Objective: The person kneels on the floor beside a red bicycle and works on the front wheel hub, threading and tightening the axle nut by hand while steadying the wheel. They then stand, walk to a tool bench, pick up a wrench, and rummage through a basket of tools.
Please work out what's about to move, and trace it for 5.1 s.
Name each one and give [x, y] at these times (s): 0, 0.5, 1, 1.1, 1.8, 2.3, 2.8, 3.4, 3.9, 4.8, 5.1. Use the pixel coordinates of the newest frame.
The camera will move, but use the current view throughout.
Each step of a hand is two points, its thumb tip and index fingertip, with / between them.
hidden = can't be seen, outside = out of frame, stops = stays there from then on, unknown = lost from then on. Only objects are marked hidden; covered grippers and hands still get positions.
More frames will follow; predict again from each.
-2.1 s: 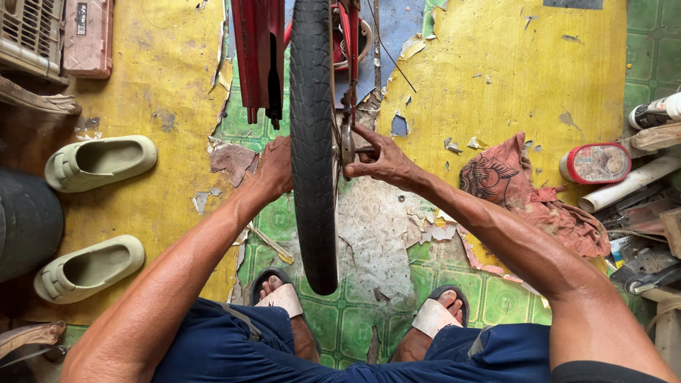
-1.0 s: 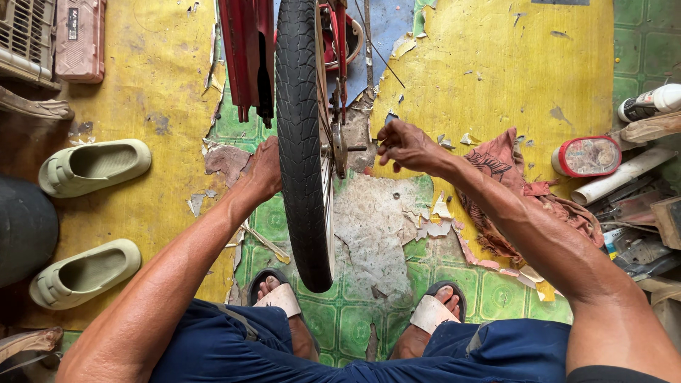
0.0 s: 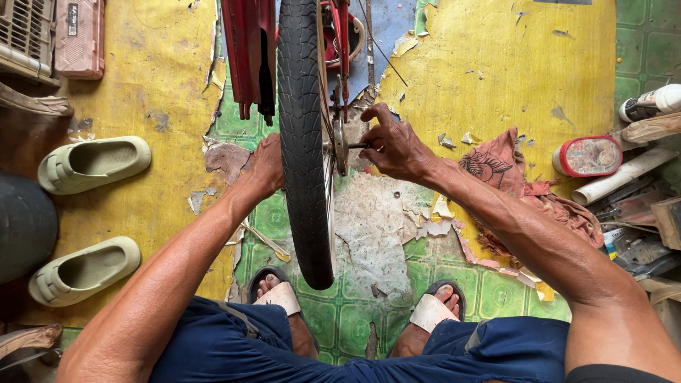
right hand: [366, 151]/[369, 119] [364, 150]/[371, 122] [365, 149]/[367, 126] [365, 147]/[367, 125] [365, 152]/[366, 142] [367, 150]/[364, 140] [364, 152]/[364, 143] [366, 151]/[364, 141] [368, 137]/[367, 150] [372, 140]/[367, 145] [371, 133]/[368, 154]

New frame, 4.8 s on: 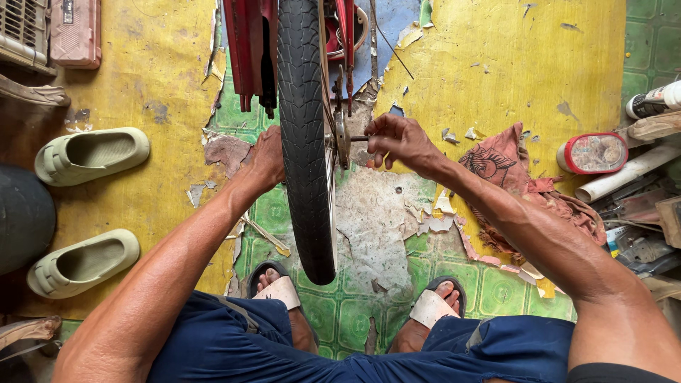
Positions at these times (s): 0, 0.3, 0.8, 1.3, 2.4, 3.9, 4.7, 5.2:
right hand: [375, 133]/[369, 138] [374, 127]/[370, 147] [374, 125]/[370, 151] [369, 132]/[370, 151] [366, 129]/[368, 152] [366, 135]/[367, 142] stops

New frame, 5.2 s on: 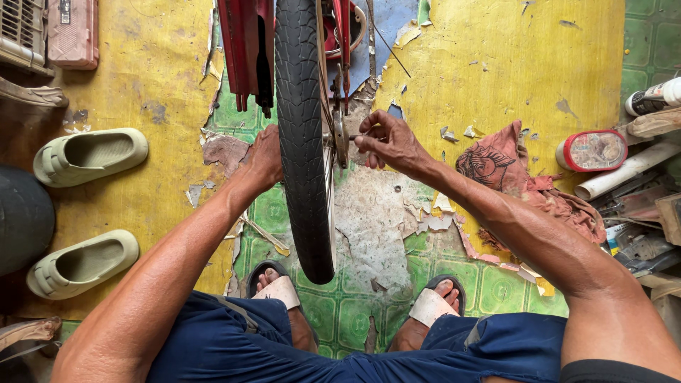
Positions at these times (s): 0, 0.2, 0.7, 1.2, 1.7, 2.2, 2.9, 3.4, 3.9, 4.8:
right hand: [362, 133]/[365, 141] [360, 126]/[363, 147] [361, 126]/[364, 147] [361, 133]/[365, 141] [359, 136]/[364, 142] [358, 132]/[363, 145] [361, 132]/[365, 142] [357, 131]/[362, 145] [358, 128]/[363, 149] [353, 128]/[361, 155]

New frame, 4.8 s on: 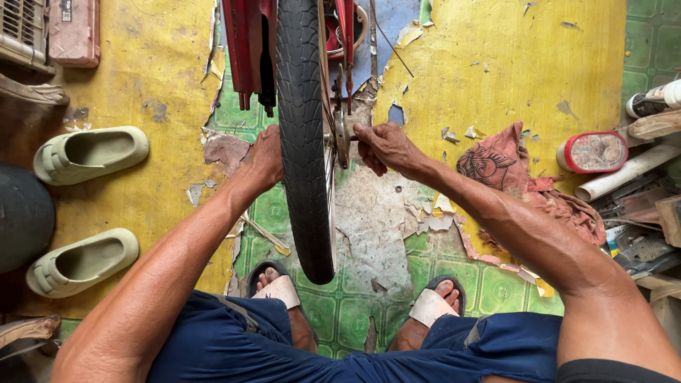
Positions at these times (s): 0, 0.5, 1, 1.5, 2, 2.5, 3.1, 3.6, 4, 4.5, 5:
right hand: [355, 128]/[363, 154] [355, 134]/[358, 150] [356, 123]/[367, 154] [357, 125]/[366, 153] [355, 128]/[360, 148] [355, 124]/[360, 153] [358, 131]/[359, 141] stops

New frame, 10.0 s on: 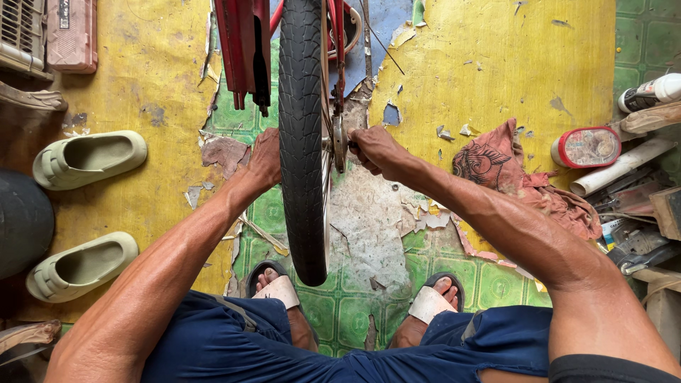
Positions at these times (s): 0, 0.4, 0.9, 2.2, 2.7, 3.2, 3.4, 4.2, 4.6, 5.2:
left hand: [305, 149]/[293, 145] [305, 149]/[296, 145] [309, 149]/[310, 141] [310, 142]/[303, 141] [309, 149]/[309, 141] [305, 147]/[292, 148] stops
right hand: [351, 131]/[359, 151] [350, 129]/[355, 150] [348, 140]/[352, 141] [352, 141]/[355, 144] [347, 141]/[350, 142] [350, 133]/[355, 146] [351, 132]/[355, 151] [351, 151]/[355, 147] [349, 147]/[352, 145] [351, 141]/[356, 155]

